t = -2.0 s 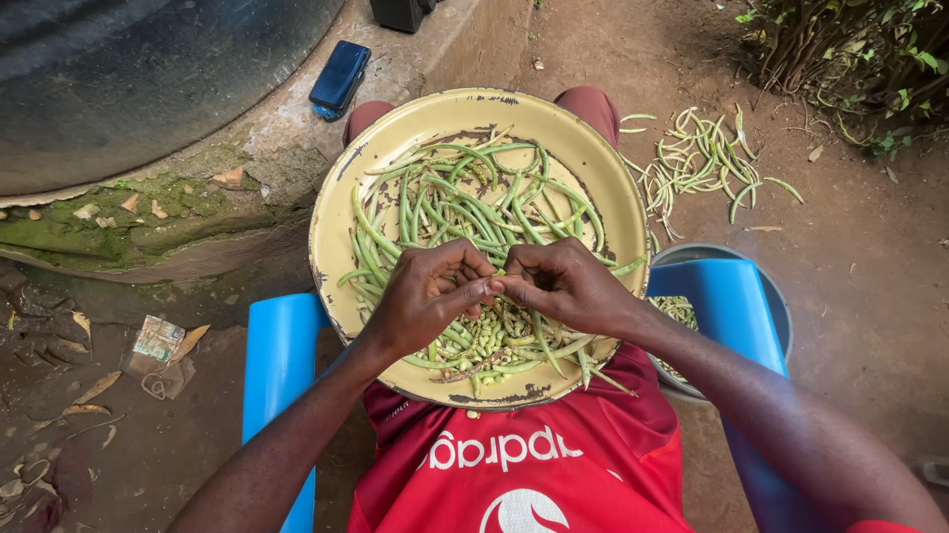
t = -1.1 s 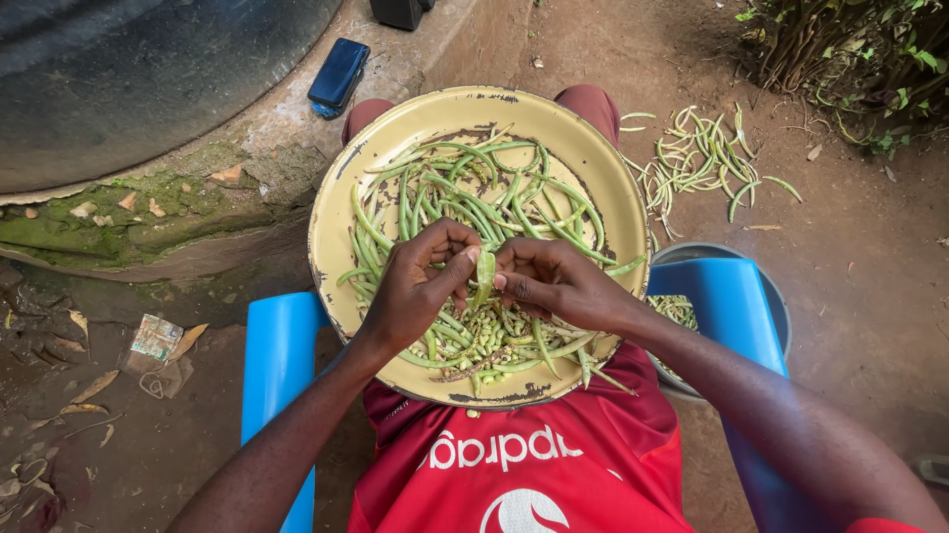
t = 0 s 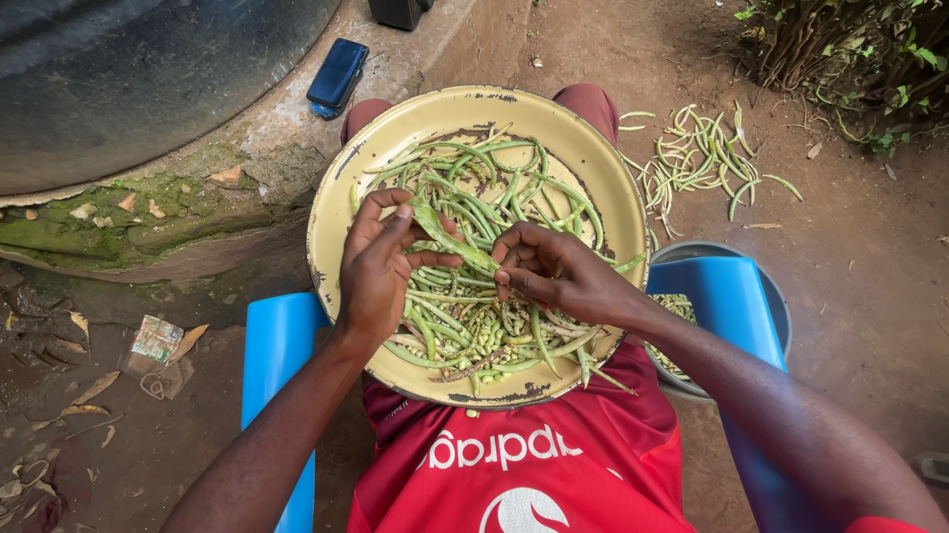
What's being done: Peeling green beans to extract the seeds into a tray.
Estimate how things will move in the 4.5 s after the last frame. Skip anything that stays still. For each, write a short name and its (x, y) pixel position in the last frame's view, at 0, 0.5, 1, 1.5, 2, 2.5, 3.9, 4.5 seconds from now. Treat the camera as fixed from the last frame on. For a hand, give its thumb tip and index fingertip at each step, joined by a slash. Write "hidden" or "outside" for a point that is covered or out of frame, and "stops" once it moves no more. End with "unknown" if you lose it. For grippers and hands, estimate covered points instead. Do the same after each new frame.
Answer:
green bean pod: (457, 243) (498, 268) (495, 258) (493, 258) (495, 269) (489, 269) (480, 279) (482, 280)
left hand: (403, 211)/(413, 201) (488, 276)/(494, 270) (482, 270)/(488, 266) (482, 267)/(484, 267) (484, 271)/(488, 267) (480, 269)/(478, 270) (492, 286)/(491, 287) (482, 286)/(484, 288)
right hand: (503, 272)/(496, 266) (511, 262)/(505, 254) (508, 257)/(514, 235) (506, 258)/(502, 247) (501, 277)/(494, 249) (500, 286)/(515, 266) (506, 276)/(509, 275) (493, 291)/(502, 278)

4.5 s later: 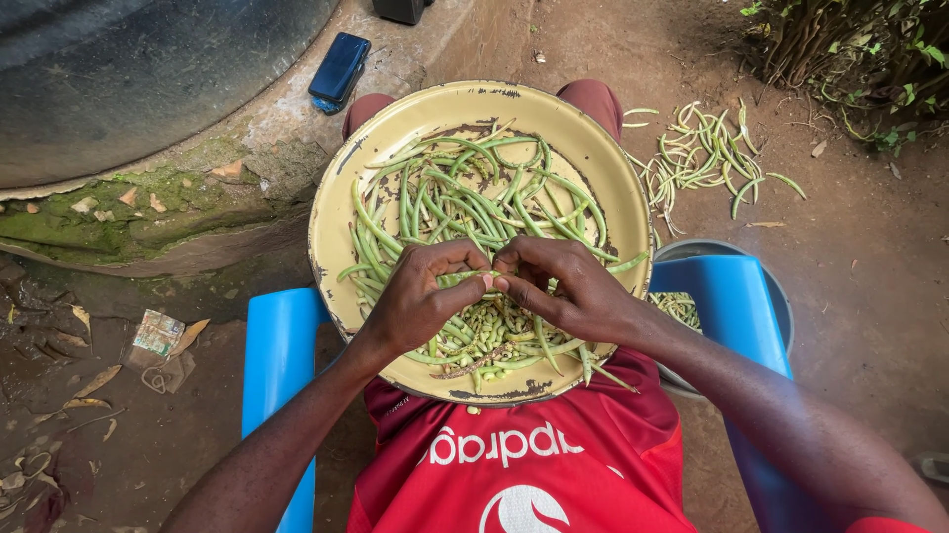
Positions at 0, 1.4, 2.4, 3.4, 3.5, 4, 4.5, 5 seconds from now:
green bean pod: (486, 277) (492, 268) (695, 39) hidden hidden hidden hidden hidden
pale yellow bean pod: hidden hidden hidden hidden hidden (565, 227) (591, 231) (538, 160)
left hand: (486, 283)/(488, 285) (493, 275)/(482, 290) (462, 242)/(456, 216) (460, 255)/(449, 242) (464, 259)/(455, 244) (471, 278)/(469, 256) (479, 282)/(475, 248) (483, 263)/(479, 235)
right hand: (497, 288)/(506, 275) (498, 275)/(510, 285) (711, 100)/(686, 98) (566, 243)/(567, 225) (563, 239)/(567, 227) (567, 258)/(577, 246) (559, 217)/(575, 210) (570, 215)/(577, 205)

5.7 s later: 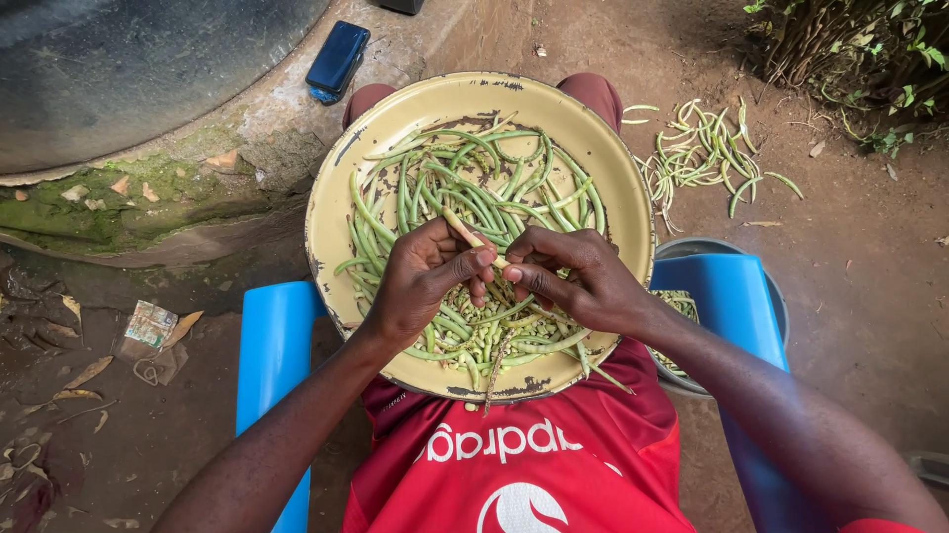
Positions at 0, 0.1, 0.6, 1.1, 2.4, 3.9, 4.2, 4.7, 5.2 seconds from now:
pale yellow bean pod: (474, 241) (476, 242) (475, 244) (474, 244) (313, 332) (468, 227) (476, 236) (484, 222) (734, 106)
left hand: (482, 254)/(488, 252) (483, 255)/(487, 253) (495, 263)/(492, 253) (487, 260)/(486, 248) (307, 354)/(298, 339) (454, 229)/(444, 225) (457, 237)/(439, 237) (456, 234)/(421, 252) (468, 280)/(468, 255)
right hand: (513, 273)/(513, 273) (512, 271)/(510, 274) (513, 262)/(515, 252) (511, 266)/(513, 245) (343, 335)/(334, 317) (524, 233)/(522, 234) (525, 245)/(520, 245) (530, 223)/(531, 226) (666, 108)/(642, 107)

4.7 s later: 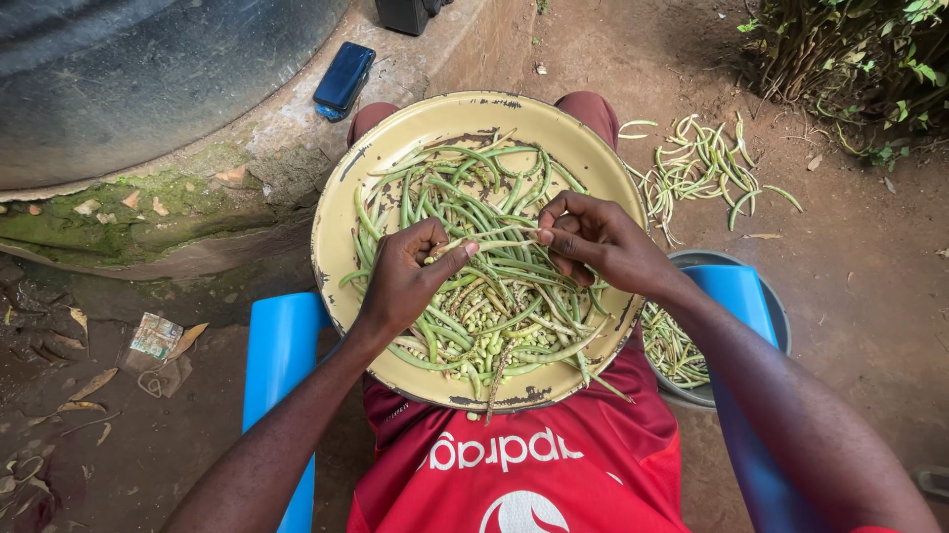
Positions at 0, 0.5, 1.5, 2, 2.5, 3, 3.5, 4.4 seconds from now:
pale yellow bean pod: (497, 237) (737, 124) (718, 219) stops
green bean pod: hidden hidden hidden (530, 259) (539, 215) (478, 254) (471, 256) (478, 274)
left hand: (468, 248)/(434, 265) (480, 292)/(480, 268) (457, 244)/(461, 244) (454, 243)/(453, 230) (471, 258)/(456, 221) (474, 253)/(478, 263) (479, 259)/(485, 262) (490, 272)/(493, 277)
right hand: (541, 237)/(541, 240) (671, 126)/(647, 124) (528, 261)/(523, 236) (525, 277)/(524, 258) (544, 231)/(548, 219) (510, 280)/(505, 272) (508, 284)/(506, 280) (515, 290)/(522, 292)

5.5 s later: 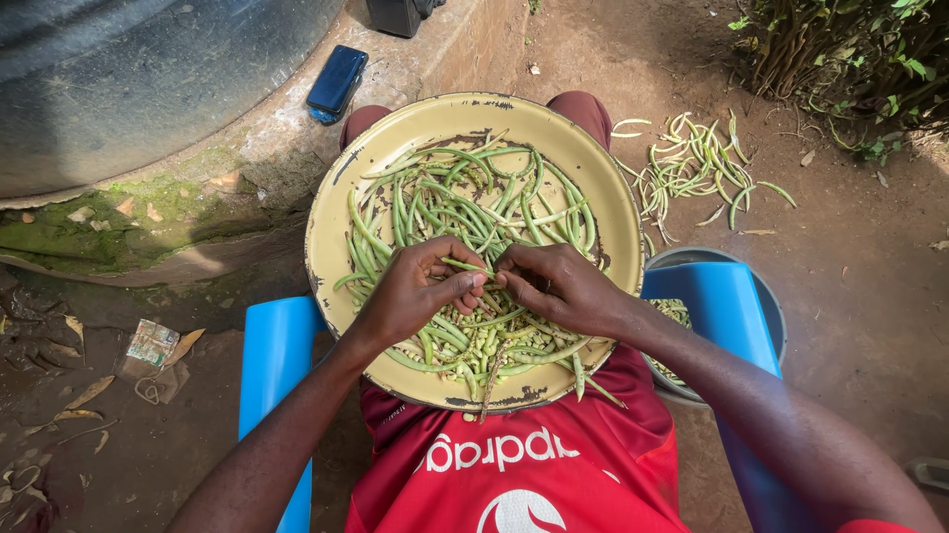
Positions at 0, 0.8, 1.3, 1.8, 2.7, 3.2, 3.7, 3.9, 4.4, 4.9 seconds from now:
green bean pod: (472, 268) (476, 261) (480, 268) (479, 275) (489, 266) (493, 274) (493, 268) (490, 267) (483, 267) (485, 276)
left hand: (478, 277)/(481, 276) (475, 258)/(483, 264) (491, 281)/(492, 268) (486, 285)/(489, 273) (483, 269)/(490, 271) stops

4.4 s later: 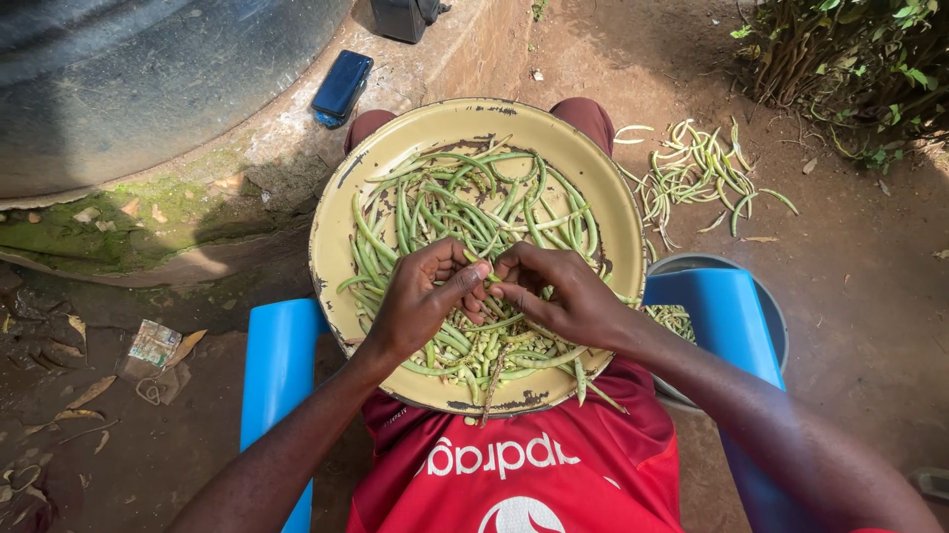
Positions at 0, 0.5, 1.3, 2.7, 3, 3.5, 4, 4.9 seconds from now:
green bean pod: (486, 271) (488, 280) (492, 280) (484, 284) (481, 259) (513, 317) (721, 67) (657, 123)
light green bean pod: hidden hidden hidden hidden hidden hidden (535, 226) (478, 263)
left hand: (479, 269)/(477, 278) (483, 273)/(479, 292) (494, 294)/(495, 286) (475, 294)/(474, 280) (451, 260)/(455, 253) (448, 241)/(449, 233) (484, 294)/(491, 273) (484, 267)/(493, 259)
right hand: (497, 286)/(500, 274) (501, 293)/(502, 287) (508, 279)/(515, 287) (498, 303)/(494, 289) (515, 265)/(520, 256) (535, 292)/(536, 292) (558, 217)/(553, 211) (501, 301)/(500, 272)

